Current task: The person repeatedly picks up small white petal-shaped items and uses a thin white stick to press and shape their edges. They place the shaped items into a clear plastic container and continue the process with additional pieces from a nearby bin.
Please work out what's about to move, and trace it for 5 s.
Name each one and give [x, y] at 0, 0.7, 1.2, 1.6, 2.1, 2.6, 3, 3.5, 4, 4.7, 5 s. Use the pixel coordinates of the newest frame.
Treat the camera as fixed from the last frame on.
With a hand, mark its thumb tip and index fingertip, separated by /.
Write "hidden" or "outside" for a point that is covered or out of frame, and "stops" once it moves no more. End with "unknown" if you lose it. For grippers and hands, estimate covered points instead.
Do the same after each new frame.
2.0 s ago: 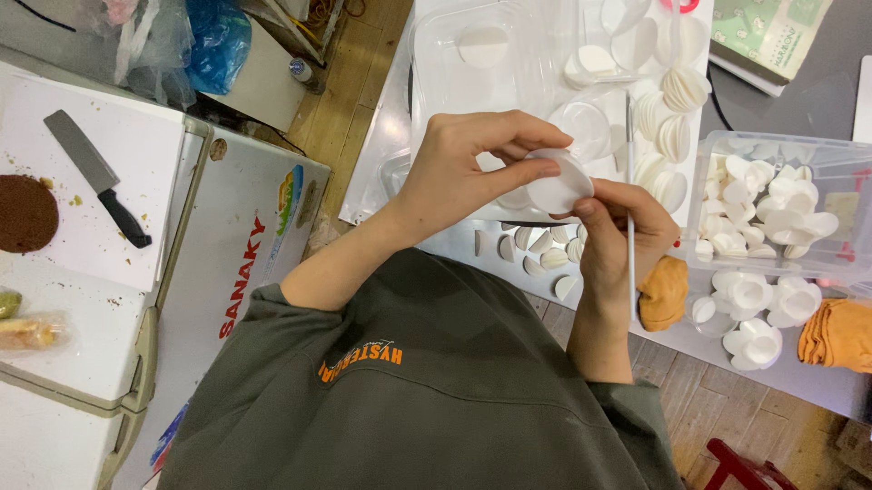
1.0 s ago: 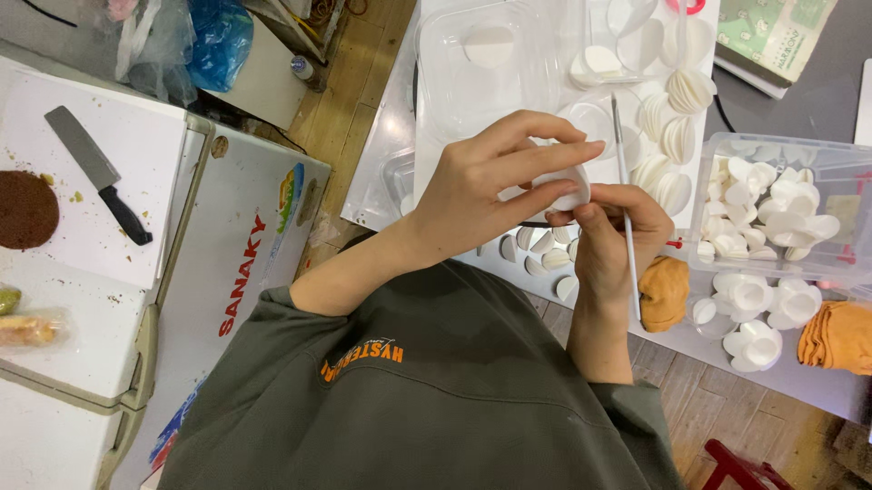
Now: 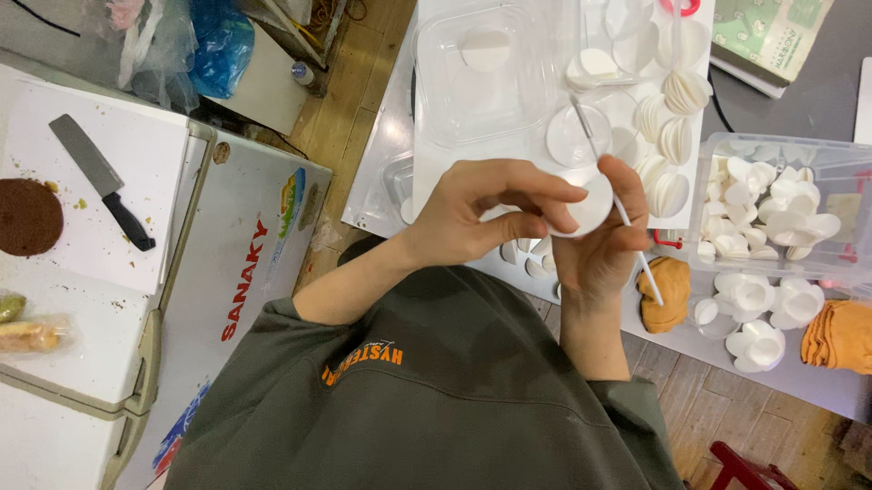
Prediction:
thin white brush: [617, 201] [627, 221] [632, 226] [636, 225] [654, 245] [625, 254] [650, 255] [669, 246] [654, 253] [674, 134] [651, 120]
folded white paper petal: [579, 203] [552, 222] [556, 220] [561, 219] [538, 201] [540, 222] [539, 216] [549, 238] [550, 233] [481, 197] [476, 197]
left hand: [544, 232]/[566, 201] [536, 237]/[547, 201] [538, 249]/[548, 212] [540, 255]/[544, 213] [514, 238]/[519, 181] [511, 238]/[534, 201] [505, 221]/[531, 198] [513, 247]/[540, 218] [518, 249]/[542, 219] [447, 206]/[475, 185] [444, 204]/[468, 192]
right hand: [640, 235]/[602, 194] [576, 215]/[586, 207] [583, 219]/[592, 201] [585, 213]/[597, 200] [586, 225]/[614, 210] [524, 236]/[546, 238] [528, 243]/[563, 244] [552, 241]/[593, 244] [526, 244]/[567, 249] [622, 135]/[628, 131] [608, 129]/[624, 129]

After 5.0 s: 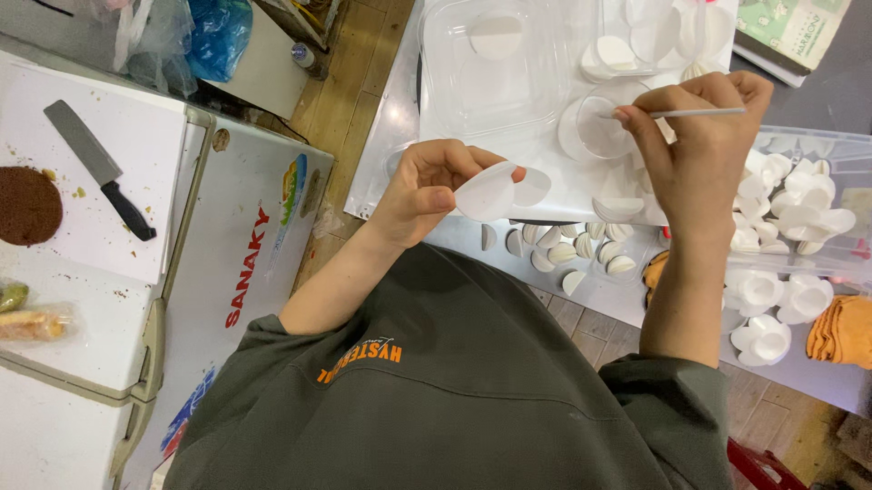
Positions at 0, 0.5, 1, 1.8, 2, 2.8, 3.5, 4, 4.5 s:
thin white brush: [670, 113] [690, 283] [709, 276] [709, 277] [724, 262] [696, 215] [688, 236] [682, 264] [650, 199]
folded white paper petal: [486, 192] [535, 227] [533, 222] [533, 219] [537, 228] hidden hidden hidden hidden
left hand: [454, 199]/[478, 186] [495, 223]/[522, 215] [495, 220]/[518, 211] [496, 218]/[525, 207] [496, 222]/[529, 213] [505, 182]/[574, 126] [529, 180]/[603, 162] [527, 182]/[602, 164] [559, 234]/[633, 217]
right hand: [624, 121]/[641, 121] [682, 316]/[657, 256] [688, 283]/[653, 243] [692, 293]/[648, 249] [688, 276]/[643, 237] [682, 200]/[652, 181] [623, 221]/[614, 198] [610, 253]/[595, 228] [617, 222]/[627, 214]

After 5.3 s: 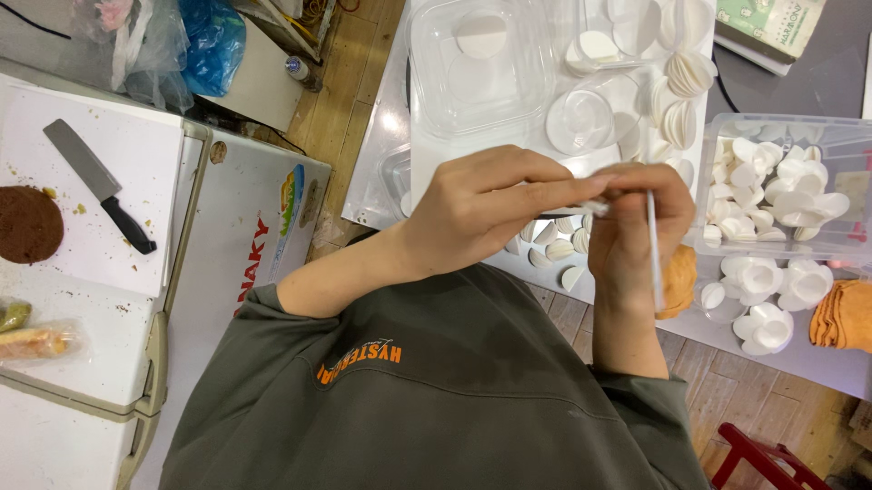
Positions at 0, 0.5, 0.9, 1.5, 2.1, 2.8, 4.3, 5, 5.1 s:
thin white brush: [651, 218] [635, 238] [688, 235] [611, 216] [615, 216] [615, 214] [603, 221] stops
folded white paper petal: [589, 207] [574, 217] [621, 217] [541, 184] [540, 187] [536, 197] [482, 32] stops
left hand: [560, 203]/[593, 187] [559, 220]/[574, 234] [533, 162]/[523, 159] [532, 163]/[519, 178] [530, 168]/[532, 158] [539, 191]/[531, 144] [466, 71]/[469, 24] stops
right hand: [623, 196]/[609, 186] [582, 232]/[587, 216] [642, 212]/[652, 214] [560, 188]/[573, 188] [562, 192]/[577, 191] [547, 199]/[567, 196] [561, 198]/[565, 190] [552, 200]/[555, 196] [551, 201]/[555, 197]

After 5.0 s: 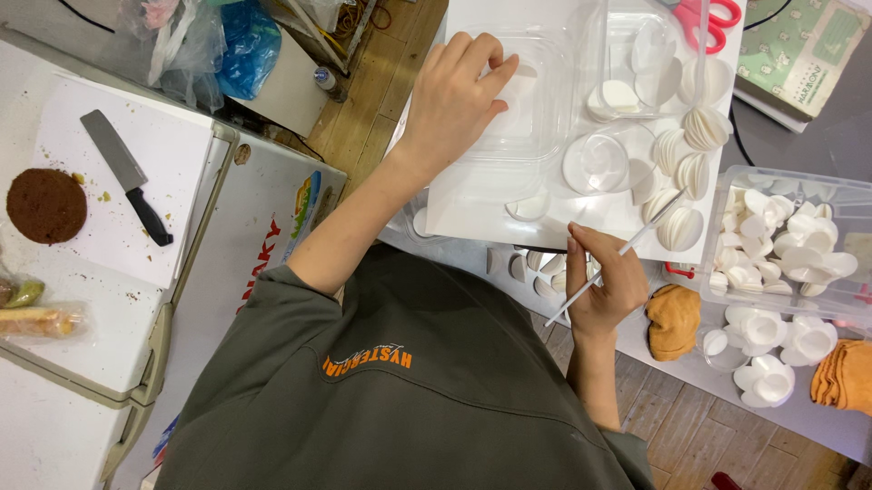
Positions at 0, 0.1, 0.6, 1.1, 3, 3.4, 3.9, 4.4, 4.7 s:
thin white brush: [616, 257] [615, 257] [621, 259] [647, 224] [724, 281] [690, 271] [665, 283] [669, 303] [634, 288]
folded white paper petal: [522, 71] [522, 71] [523, 82] [528, 98] hidden [528, 97] stops
folded white paper petal: hidden hidden hidden hidden [669, 243] [629, 243] [616, 245] [632, 243] [580, 244]
white paper disc: hidden hidden hidden hidden hidden [658, 209] [590, 258] [566, 247] [573, 241]
left hand: [506, 107]/[515, 63] [506, 107]/[515, 63] [518, 82]/[507, 75] [526, 79]/[518, 77] [680, 69]/[677, 52] [636, 204]/[666, 189] [583, 230]/[598, 215] [557, 228]/[584, 200] [567, 228]/[603, 197]
right hand: [573, 232]/[577, 229] [572, 233]/[576, 230] [577, 233]/[584, 229] [586, 203]/[598, 194] [683, 258]/[695, 253] [649, 243]/[663, 237] [606, 250]/[619, 242] [641, 255]/[645, 253] [591, 259]/[595, 248]

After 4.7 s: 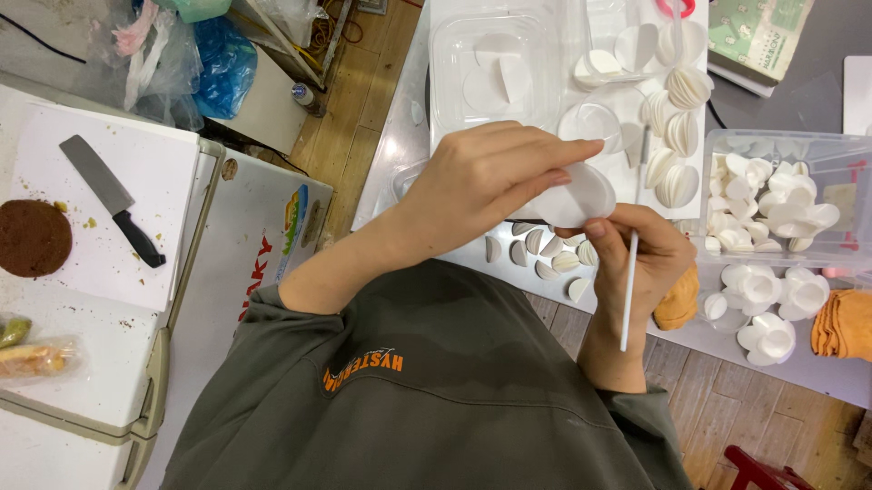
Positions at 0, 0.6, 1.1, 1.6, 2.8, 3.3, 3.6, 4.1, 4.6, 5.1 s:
thin white brush: [635, 238] [625, 236] [641, 213] [647, 216] [645, 214] [640, 216] [639, 214] [696, 237] [628, 259] [657, 99]
folded white paper petal: [579, 197] [585, 190] [582, 210] [590, 196] [577, 201] [571, 214] [569, 210] [557, 209] [548, 213] [472, 179]
left hand: [566, 178]/[598, 140] [569, 172]/[604, 136] [585, 205]/[622, 168] [584, 179]/[622, 133] [559, 238]/[576, 199] [565, 241]/[572, 178] [562, 238]/[567, 180] [532, 246]/[545, 174] [515, 243]/[537, 196] [431, 190]/[462, 169]
right hand: [590, 215]/[592, 206] [587, 210]/[601, 181] [600, 240]/[605, 208] [614, 208]/[607, 193] [590, 211]/[610, 198] [584, 219]/[603, 202] [582, 212]/[600, 198] [551, 236]/[597, 229] [532, 248]/[544, 244] [630, 111]/[649, 109]

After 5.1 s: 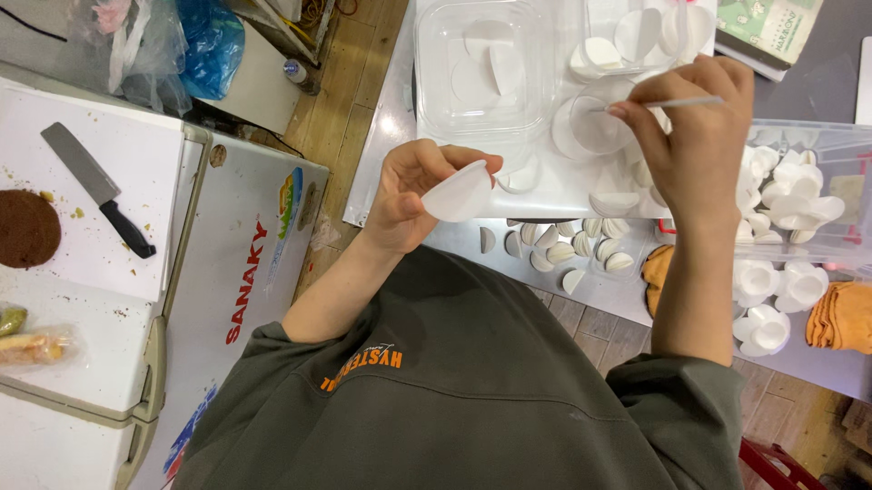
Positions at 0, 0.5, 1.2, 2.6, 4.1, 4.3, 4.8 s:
thin white brush: [657, 105] [727, 167] [675, 273] [642, 309] [645, 223] [652, 218] [609, 196]
folded white paper petal: [459, 193] [487, 196] [519, 229] [509, 241] [520, 220] [518, 232] [518, 212]
left hand: [416, 206]/[449, 181] [447, 199]/[474, 186] [477, 226]/[503, 216] [472, 252]/[488, 220] [503, 228]/[509, 218] [505, 226]/[513, 219] [508, 218]/[500, 206]
right hand: [627, 116]/[647, 115] [731, 162]/[708, 149] [685, 310]/[675, 250] [533, 266]/[523, 266] [536, 218]/[540, 233] [527, 226]/[541, 233] [524, 214]/[541, 195]

